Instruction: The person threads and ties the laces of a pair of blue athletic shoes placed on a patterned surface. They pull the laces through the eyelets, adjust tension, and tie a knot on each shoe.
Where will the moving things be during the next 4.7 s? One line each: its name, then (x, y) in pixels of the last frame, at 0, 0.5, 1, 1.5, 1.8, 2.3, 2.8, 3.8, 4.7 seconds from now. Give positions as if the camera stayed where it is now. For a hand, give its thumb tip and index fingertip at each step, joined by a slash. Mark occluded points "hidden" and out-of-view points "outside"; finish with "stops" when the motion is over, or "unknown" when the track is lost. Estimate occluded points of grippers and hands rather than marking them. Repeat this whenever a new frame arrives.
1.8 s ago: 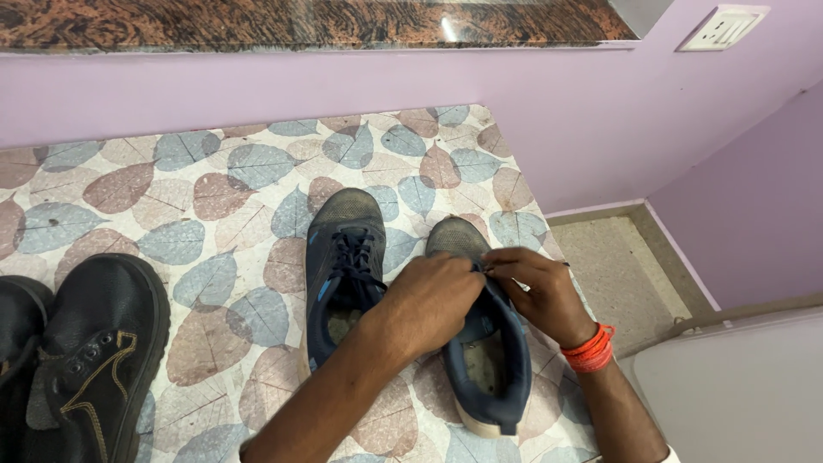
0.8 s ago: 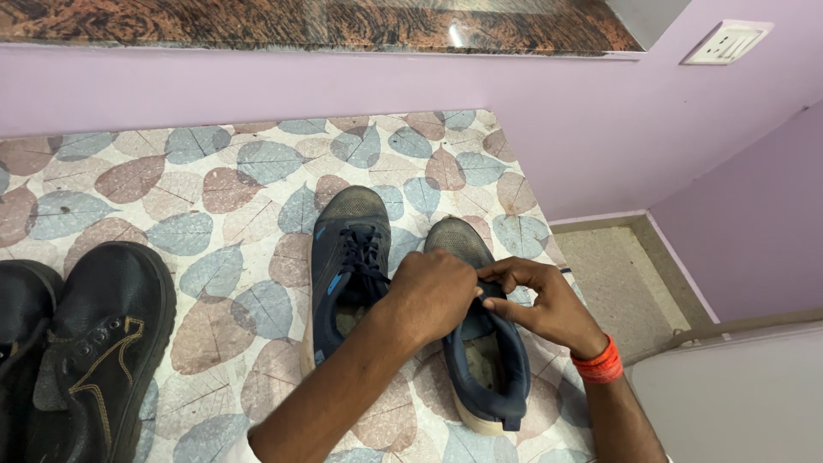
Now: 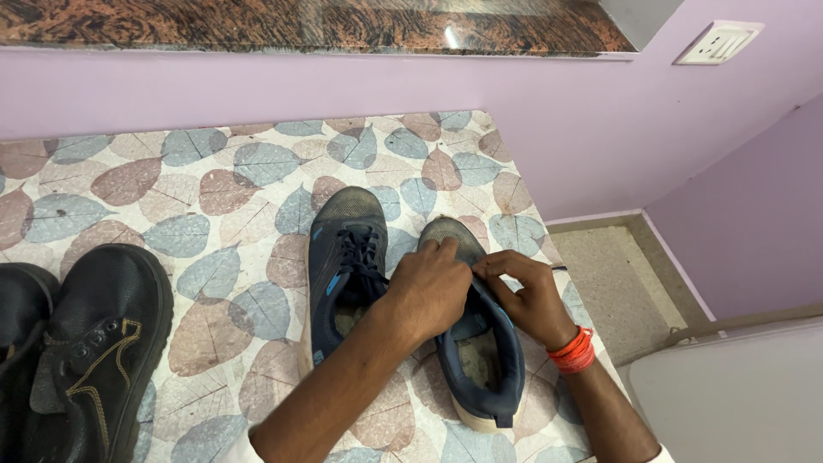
navy blue shoelace: (475, 269) (479, 271) (478, 274) (479, 276) (488, 276) (453, 258) (487, 282) (547, 243) (455, 215)
left hand: (448, 295)/(440, 291) (453, 292)/(451, 274) (442, 282)/(445, 263) (457, 290)/(447, 272) (451, 296)/(447, 273) (385, 202)/(382, 191) (266, 133)/(258, 132) (488, 314)/(442, 293) (415, 334)/(442, 303)
right hand: (484, 279)/(481, 272) (486, 313)/(482, 288) (501, 298)/(490, 288) (501, 296)/(500, 292) (499, 298)/(497, 294) (512, 297)/(519, 296) (508, 292)/(515, 294) (793, 159)/(752, 171) (449, 268)/(442, 260)

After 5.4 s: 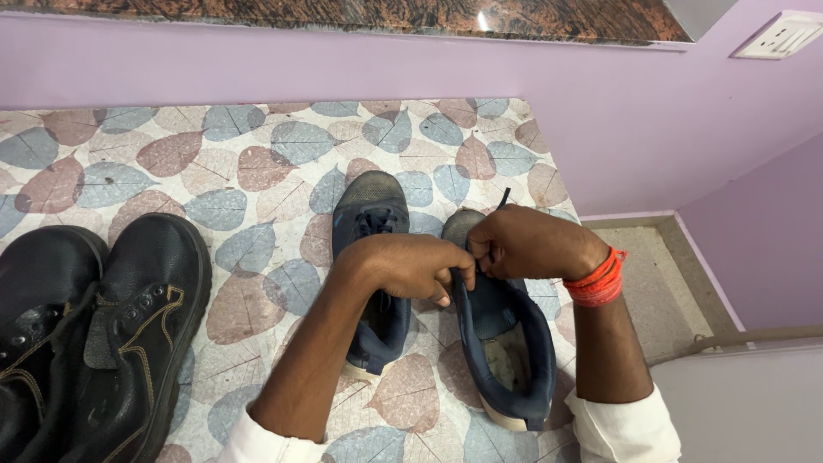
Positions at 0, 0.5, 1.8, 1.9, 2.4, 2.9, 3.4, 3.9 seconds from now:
navy blue athletic shoe: (499, 319) (500, 321) (497, 323) (498, 322) (495, 322) (496, 321) (495, 320) (481, 321)
navy blue shoelace: (500, 207) (491, 205) (480, 239) (476, 236) (482, 234) (485, 233) (492, 229) (484, 238)
left hand: (442, 308)/(465, 289) (442, 307)/(468, 289) (433, 287)/(439, 282) (424, 282)/(448, 273) (434, 287)/(437, 287) (439, 274)/(466, 259) (494, 291)/(475, 281) (438, 290)/(437, 270)
right hand: (490, 269)/(492, 266) (483, 265)/(488, 262) (481, 279)/(478, 274) (479, 278)/(473, 270) (483, 279)/(499, 283) (480, 284)/(490, 287) (485, 280)/(506, 280) (478, 282)/(507, 280)

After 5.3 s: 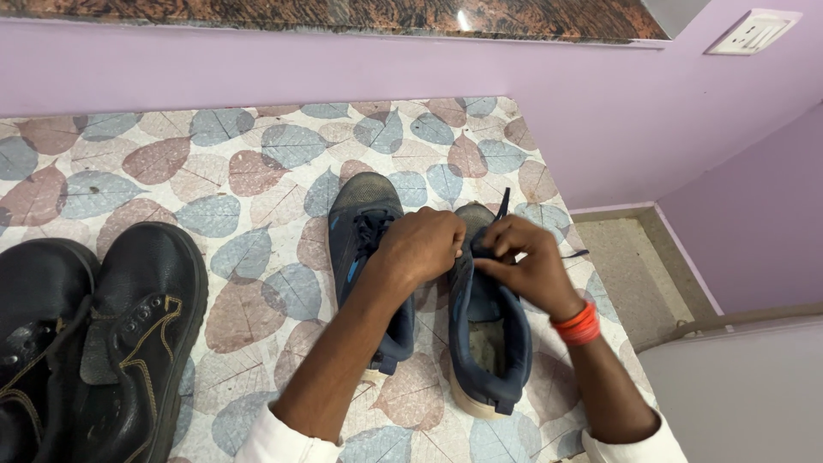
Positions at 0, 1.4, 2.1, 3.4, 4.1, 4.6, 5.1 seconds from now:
navy blue shoelace: (496, 221) (466, 218) (483, 245) (518, 233) (499, 224) (512, 239) (501, 235)
left hand: (453, 250)/(450, 253) (395, 110)/(413, 122) (469, 249)/(448, 249) (501, 203)/(521, 194) (501, 217)/(492, 214) (516, 239)/(519, 219) (489, 241)/(493, 242)
right hand: (477, 262)/(503, 262) (504, 242)/(509, 237) (502, 243)/(513, 242) (515, 241)/(518, 241) (506, 251)/(500, 241) (512, 237)/(515, 237) (515, 239)/(510, 237)

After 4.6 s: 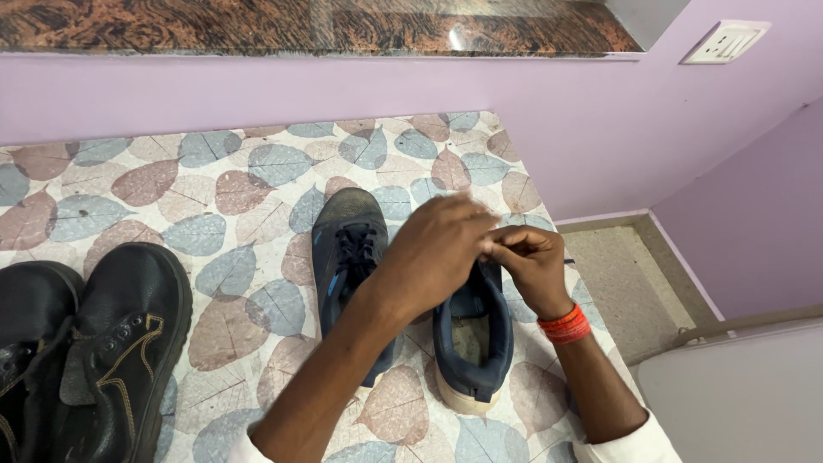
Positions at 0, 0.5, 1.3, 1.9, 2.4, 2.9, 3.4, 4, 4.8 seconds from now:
navy blue athletic shoe: (471, 310) (470, 310) (471, 311) (467, 312) (463, 314) (461, 314) (458, 315) (454, 312) (452, 311)
navy blue shoelace: (487, 247) (478, 244) (484, 266) (483, 265) (481, 264) (482, 267) (482, 265) (505, 248) (501, 257)
left hand: (488, 246)/(491, 227) (464, 249)/(468, 250) (460, 271)/(470, 268) (464, 266)/(465, 263) (465, 259)/(466, 257) (466, 270)/(466, 268) (464, 271)/(462, 267) (440, 281)/(469, 255) (447, 286)/(429, 245)
right hand: (490, 246)/(492, 245) (492, 247)/(488, 245) (502, 270)/(509, 266) (498, 269)/(504, 290) (496, 270)/(504, 288) (495, 268)/(484, 286) (484, 275)/(469, 274) (577, 210)/(567, 218) (516, 243)/(514, 254)

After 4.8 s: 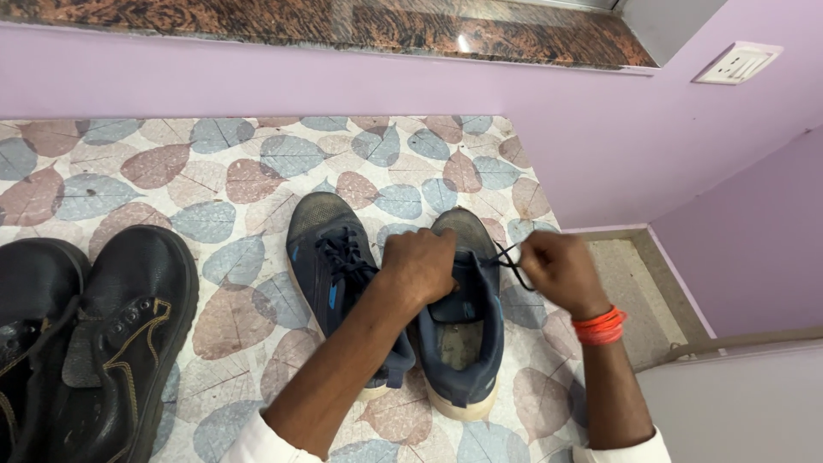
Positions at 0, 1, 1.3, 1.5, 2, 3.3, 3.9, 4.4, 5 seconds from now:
navy blue shoelace: (509, 262) (511, 276) (512, 277) (509, 276) (500, 259) (528, 259) (509, 300) (525, 272) (509, 269)
left hand: (456, 289)/(439, 247) (454, 289)/(439, 251) (457, 288)/(441, 250) (465, 285)/(441, 252) (464, 287)/(442, 253) (467, 287)/(443, 253) (499, 255)/(537, 229) (498, 220)/(494, 223) (455, 294)/(423, 277)
right hand: (526, 249)/(524, 260) (535, 261)/(533, 254) (545, 239)/(546, 232) (523, 260)/(522, 252) (534, 225)/(537, 218) (593, 205)/(604, 195) (525, 282)/(538, 292) (557, 233)/(566, 242) (536, 239)/(529, 227)

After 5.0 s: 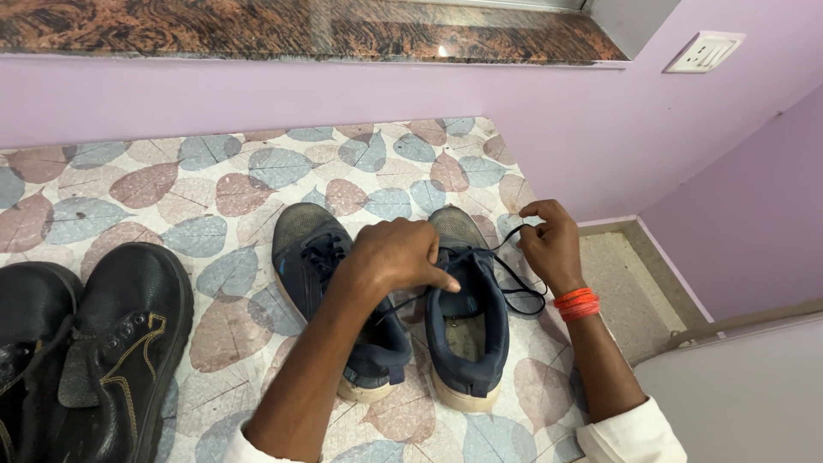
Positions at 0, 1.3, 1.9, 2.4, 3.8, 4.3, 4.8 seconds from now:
navy blue shoelace: (504, 260) (494, 230) (493, 234) (509, 233) (503, 234) (468, 260) (469, 258)
left hand: (453, 286)/(420, 271) (472, 260)/(457, 258) (456, 237)/(453, 240) (458, 284)/(434, 254) (431, 263)/(432, 267) (420, 226)/(426, 236) (455, 241)/(439, 226)
right hand: (529, 229)/(521, 217) (466, 265)/(466, 250) (476, 258)/(472, 260) (468, 268)/(464, 268) (458, 270)/(467, 268) (496, 227)/(474, 232) (491, 232)/(470, 233)

